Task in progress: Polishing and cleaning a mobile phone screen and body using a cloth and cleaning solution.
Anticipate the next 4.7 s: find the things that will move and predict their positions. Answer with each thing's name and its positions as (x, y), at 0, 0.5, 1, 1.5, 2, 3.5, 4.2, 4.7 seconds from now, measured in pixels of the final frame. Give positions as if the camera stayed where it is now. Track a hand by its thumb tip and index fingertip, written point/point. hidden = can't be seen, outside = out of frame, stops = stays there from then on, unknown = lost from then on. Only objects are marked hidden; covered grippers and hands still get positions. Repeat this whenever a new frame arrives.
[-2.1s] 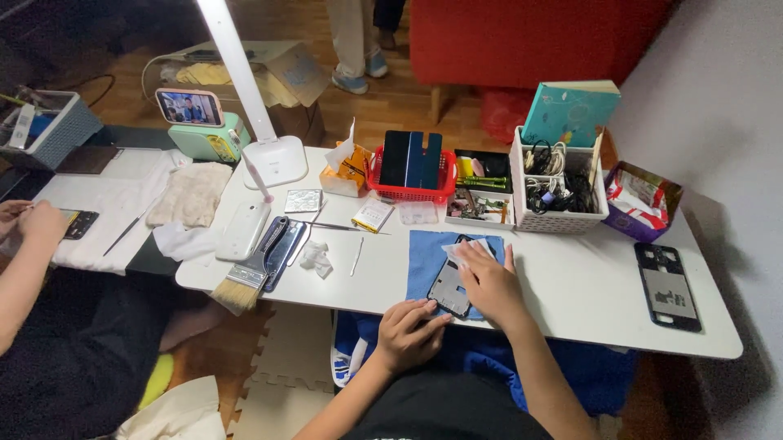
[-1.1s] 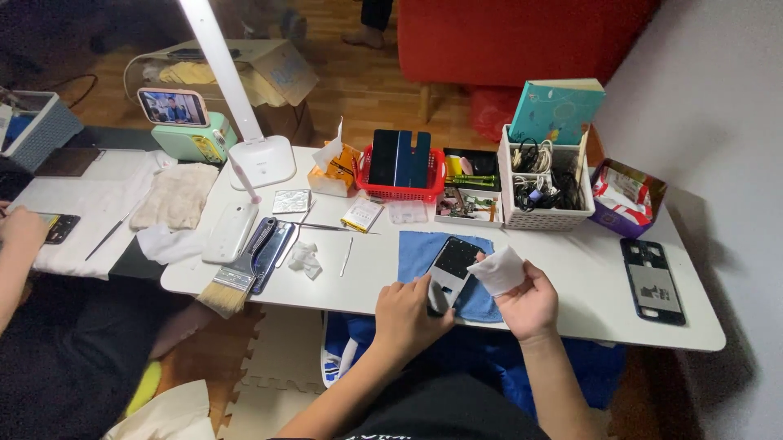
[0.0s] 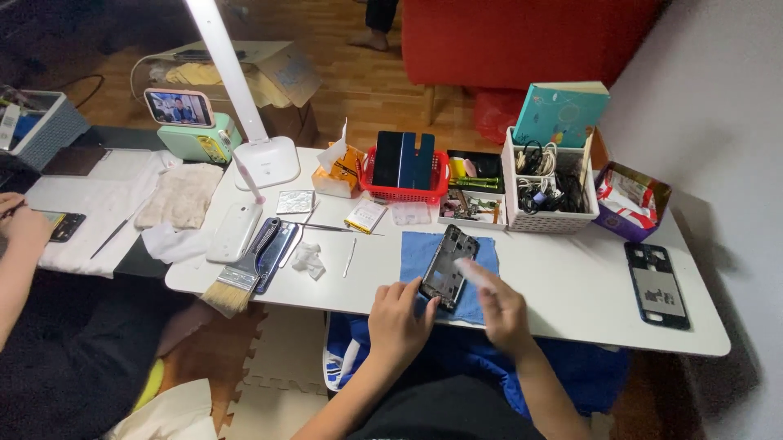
gray metal phone chassis: (449, 266) (448, 261) (447, 261) (448, 265) (434, 269) (564, 279) (565, 285) (565, 285)
black phone midframe: (657, 286) (657, 286) (657, 286) (657, 286) (657, 286) (657, 286) (675, 302) (637, 271)
folded white wipe: (475, 274) (441, 277) (434, 270) (507, 315) (489, 308) (684, 370) (697, 382) (650, 366)
left hand: (434, 301)/(419, 281) (429, 306)/(423, 288) (429, 306)/(426, 287) (453, 306)/(423, 267) (434, 306)/(397, 273) (539, 297)/(539, 291) (485, 306)/(486, 282) (484, 300)/(480, 265)
right hand: (479, 287)/(459, 266) (438, 296)/(430, 273) (437, 277)/(430, 258) (501, 283)/(474, 294) (499, 282)/(484, 298) (691, 328)/(732, 335) (715, 342)/(711, 368) (665, 328)/(669, 357)

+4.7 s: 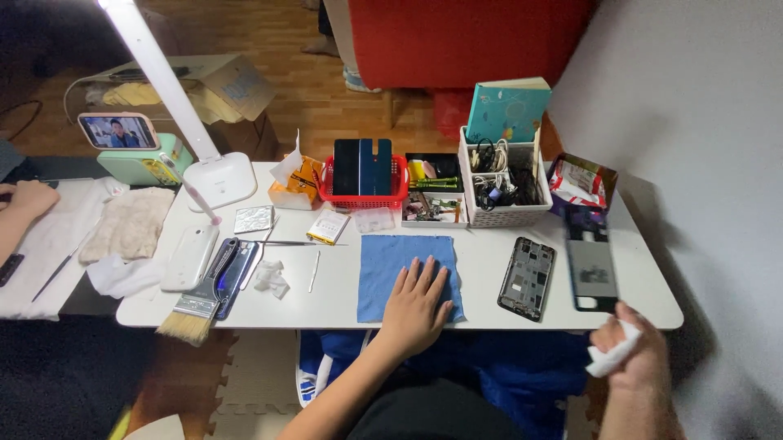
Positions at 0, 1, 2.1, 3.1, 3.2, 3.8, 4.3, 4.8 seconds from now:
black phone midframe: (592, 259) (411, 276) (405, 270) (407, 282) (405, 284) (408, 281) (412, 279) (408, 273)
folded white wipe: (613, 348) (461, 347) (400, 291) (405, 255) (404, 258) (396, 250) (407, 297) (404, 292)
blue microfiber cloth: (407, 276) (383, 292) stops
left hand: (452, 303)/(445, 268) (401, 286)/(404, 277) (399, 328)/(395, 324) (403, 326)/(399, 327) (403, 327)/(399, 328) (403, 326)/(400, 322) (394, 328)/(395, 326) (395, 327)/(394, 333)
right hand: (623, 310)/(628, 338) (434, 328)/(463, 341) (407, 322)/(394, 304) (386, 280)/(398, 250) (385, 287)/(397, 256) (375, 268)/(389, 244) (394, 334)/(397, 306) (393, 328)/(393, 305)

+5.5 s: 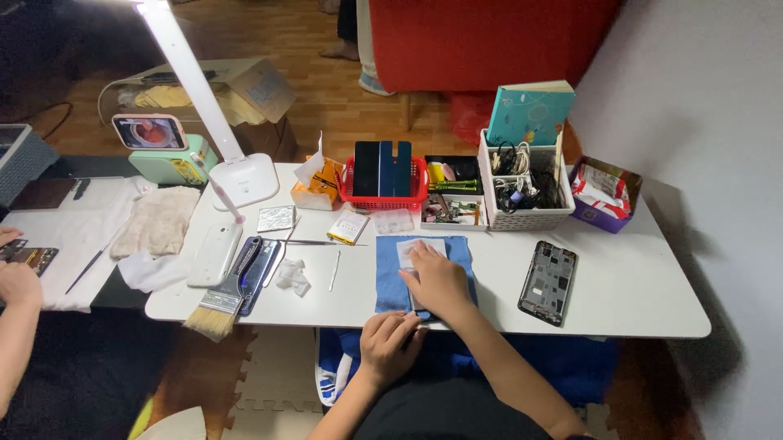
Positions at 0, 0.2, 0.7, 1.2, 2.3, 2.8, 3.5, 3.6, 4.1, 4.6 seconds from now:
black phone midframe: (423, 281) (425, 277) (417, 290) (370, 265) (419, 272) (423, 262) (432, 257) (432, 261) (445, 276) (438, 278)
folded white wipe: (420, 252) (420, 270) (465, 265) (470, 263) (477, 260) (478, 255) (484, 253) (476, 256) (424, 292) (414, 296)
left hand: (421, 325)/(419, 320) (425, 324)/(423, 318) (415, 328)/(402, 323) (352, 291)/(349, 302) (417, 299)/(394, 268) (426, 306)/(400, 267) (418, 298)/(415, 285) (418, 302)/(416, 290) (423, 314)/(415, 295) (417, 318)/(408, 314)
right hand: (401, 273)/(408, 252) (414, 282)/(414, 278) (483, 258)/(475, 261) (490, 257)/(480, 261) (484, 262)/(481, 248) (481, 252)/(480, 240) (488, 251)/(484, 242) (478, 257)/(475, 253) (439, 299)/(422, 296) (424, 311)/(405, 300)

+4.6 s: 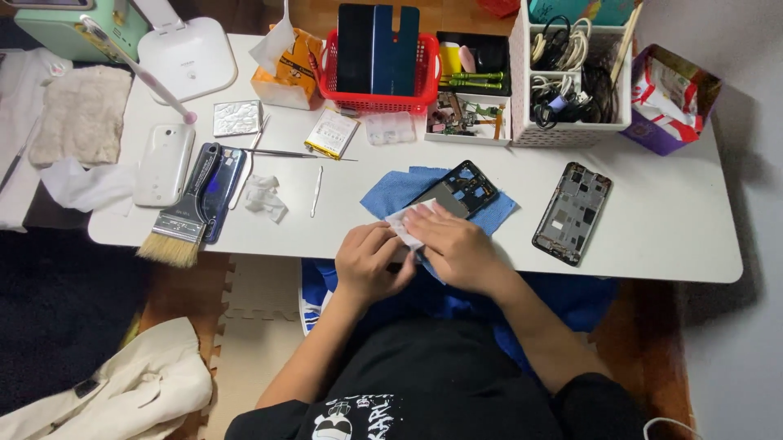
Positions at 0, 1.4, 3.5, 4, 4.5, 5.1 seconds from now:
folded white wipe: (411, 224) (404, 231) (435, 221) (430, 215) (429, 222) (443, 217)
right hand: (423, 242)/(400, 228) (417, 240)/(407, 223) (440, 234)/(428, 213) (441, 229)/(427, 207) (439, 233)/(427, 214) (449, 229)/(445, 218)

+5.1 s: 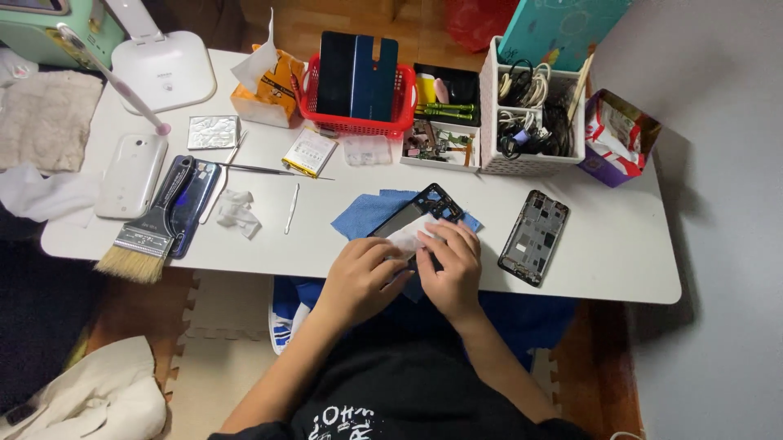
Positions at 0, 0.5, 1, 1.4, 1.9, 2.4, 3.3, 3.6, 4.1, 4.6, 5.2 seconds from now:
folded white wipe: (412, 236) (400, 225) (406, 225) (396, 233) (408, 238) (404, 218) (391, 261) (326, 227) (294, 229) stops
left hand: (410, 269)/(408, 261) (399, 277)/(397, 269) (397, 273)/(396, 266) (397, 274)/(396, 266) (399, 276)/(397, 267) (399, 275)/(397, 267) (388, 264)/(380, 264) (333, 236)/(319, 227) (295, 227)/(296, 217) (376, 260)/(380, 240) (379, 272)/(376, 250)
right hand: (418, 247)/(414, 236) (394, 250)/(396, 240) (410, 242)/(401, 237) (404, 253)/(394, 250) (414, 260)/(405, 254) (407, 239)/(397, 230) (411, 248)/(397, 241) (407, 250)/(393, 241) (397, 256)/(394, 250) (388, 268)/(402, 270) (411, 272)/(419, 278)

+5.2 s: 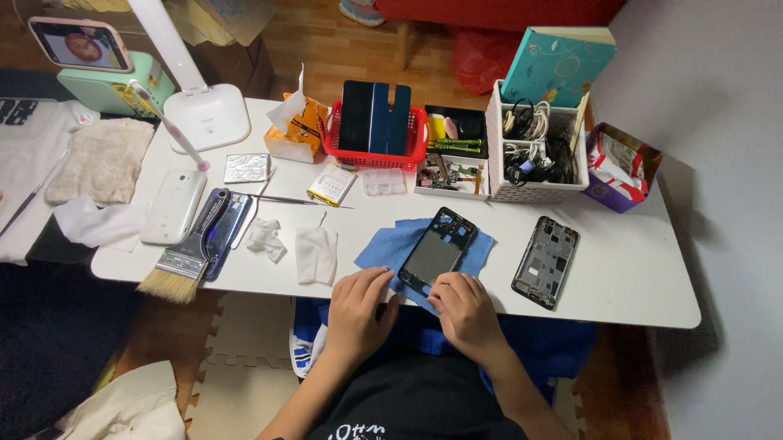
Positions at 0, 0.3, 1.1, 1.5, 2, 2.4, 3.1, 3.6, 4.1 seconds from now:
white tissue sheet: hidden hidden (283, 95) (467, 318) (431, 259) (427, 253) (422, 250) (431, 269) (430, 248)
left hand: (397, 295)/(394, 274) (403, 306)/(402, 303) (324, 183)/(327, 185) (429, 301)/(428, 301) (427, 303)/(423, 302) (426, 303)/(418, 310) (426, 306)/(416, 310) (425, 307)/(419, 307) (426, 308)/(425, 304)
right hand: (428, 295)/(435, 301) (450, 301)/(450, 302) (460, 305)/(466, 289) (463, 319)/(480, 301) (434, 290)/(426, 263) (422, 296)/(417, 267) (422, 288)/(417, 256) (433, 305)/(425, 278) (427, 286)/(428, 255)

